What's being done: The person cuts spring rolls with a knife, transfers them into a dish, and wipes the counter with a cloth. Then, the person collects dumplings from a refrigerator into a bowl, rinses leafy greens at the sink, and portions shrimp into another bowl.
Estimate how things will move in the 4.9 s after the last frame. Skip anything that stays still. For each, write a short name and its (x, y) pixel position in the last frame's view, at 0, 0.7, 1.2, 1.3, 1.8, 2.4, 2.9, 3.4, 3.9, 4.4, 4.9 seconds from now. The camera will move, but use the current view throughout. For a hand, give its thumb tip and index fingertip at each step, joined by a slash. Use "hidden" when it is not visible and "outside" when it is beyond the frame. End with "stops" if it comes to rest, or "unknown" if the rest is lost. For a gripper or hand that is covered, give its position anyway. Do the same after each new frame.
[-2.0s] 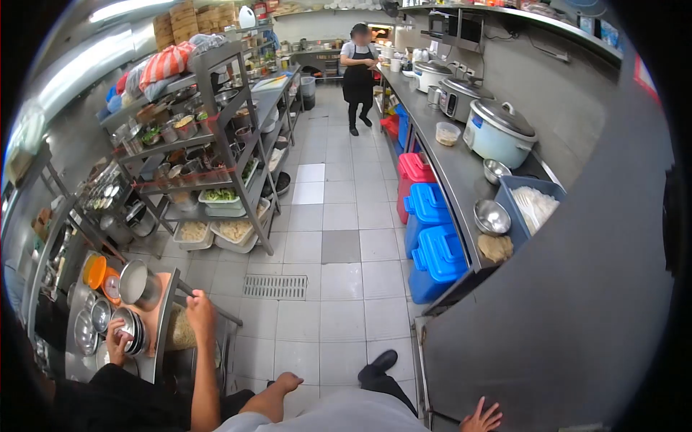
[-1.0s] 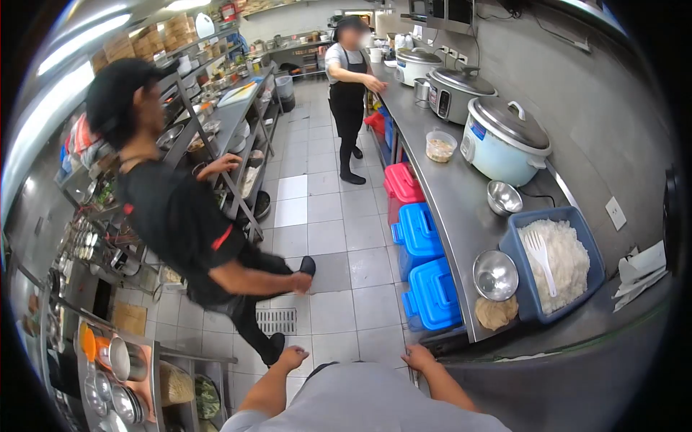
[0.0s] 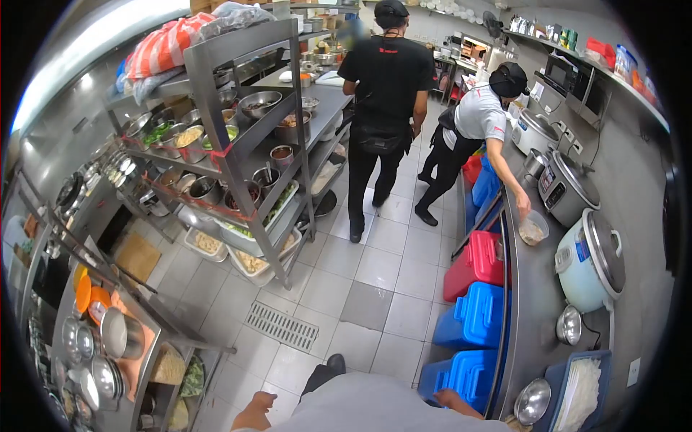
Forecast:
steel bowl of raw shrimp: hidden (306, 103) (306, 103) (306, 103) (308, 100) (309, 99) (319, 92) (321, 90) (320, 90) (323, 86) (324, 86)
left hand: (275, 394)/(277, 397) (303, 282)/(304, 286) (321, 219)/(322, 225) (325, 201)/(326, 208) (323, 97)/(313, 94) (321, 97)/(316, 96) (323, 89)/(319, 89) (329, 90)/(318, 83) (321, 91)/(318, 83) (320, 80)/(317, 79) (331, 91)/(324, 83)
right hand: (430, 393)/(433, 392) (433, 333)/(436, 336) (429, 201)/(431, 204) (422, 191)/(426, 194) (422, 200)/(423, 204) (409, 117)/(411, 119) (410, 154)/(412, 157) (399, 131)/(402, 135) (407, 146)/(410, 151) (402, 140)/(404, 144) (402, 143)/(405, 148)

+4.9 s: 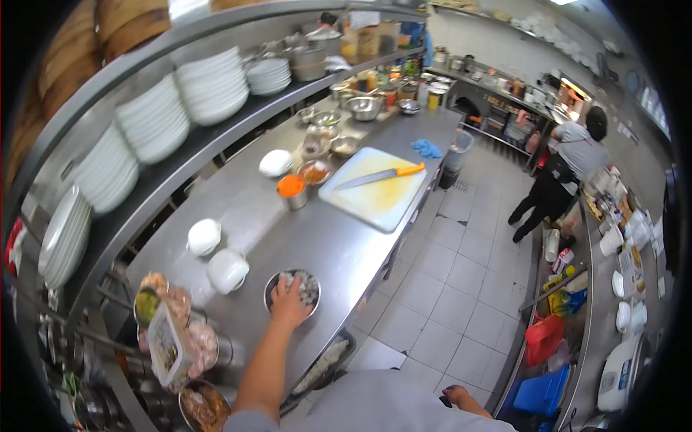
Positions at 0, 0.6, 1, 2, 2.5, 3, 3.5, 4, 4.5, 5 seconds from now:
steel bowl of raw shrimp: (292, 295) (295, 292) (294, 296) (325, 427) outside outside hidden hidden hidden hidden
left hand: (311, 306)/(300, 277) (313, 303)/(299, 274) (312, 305)/(295, 278) outside outside unknown
right hand: (441, 389)/(445, 389) (439, 402)/(442, 403) (440, 390)/(443, 391) (348, 417)/(346, 413) outside outside unknown

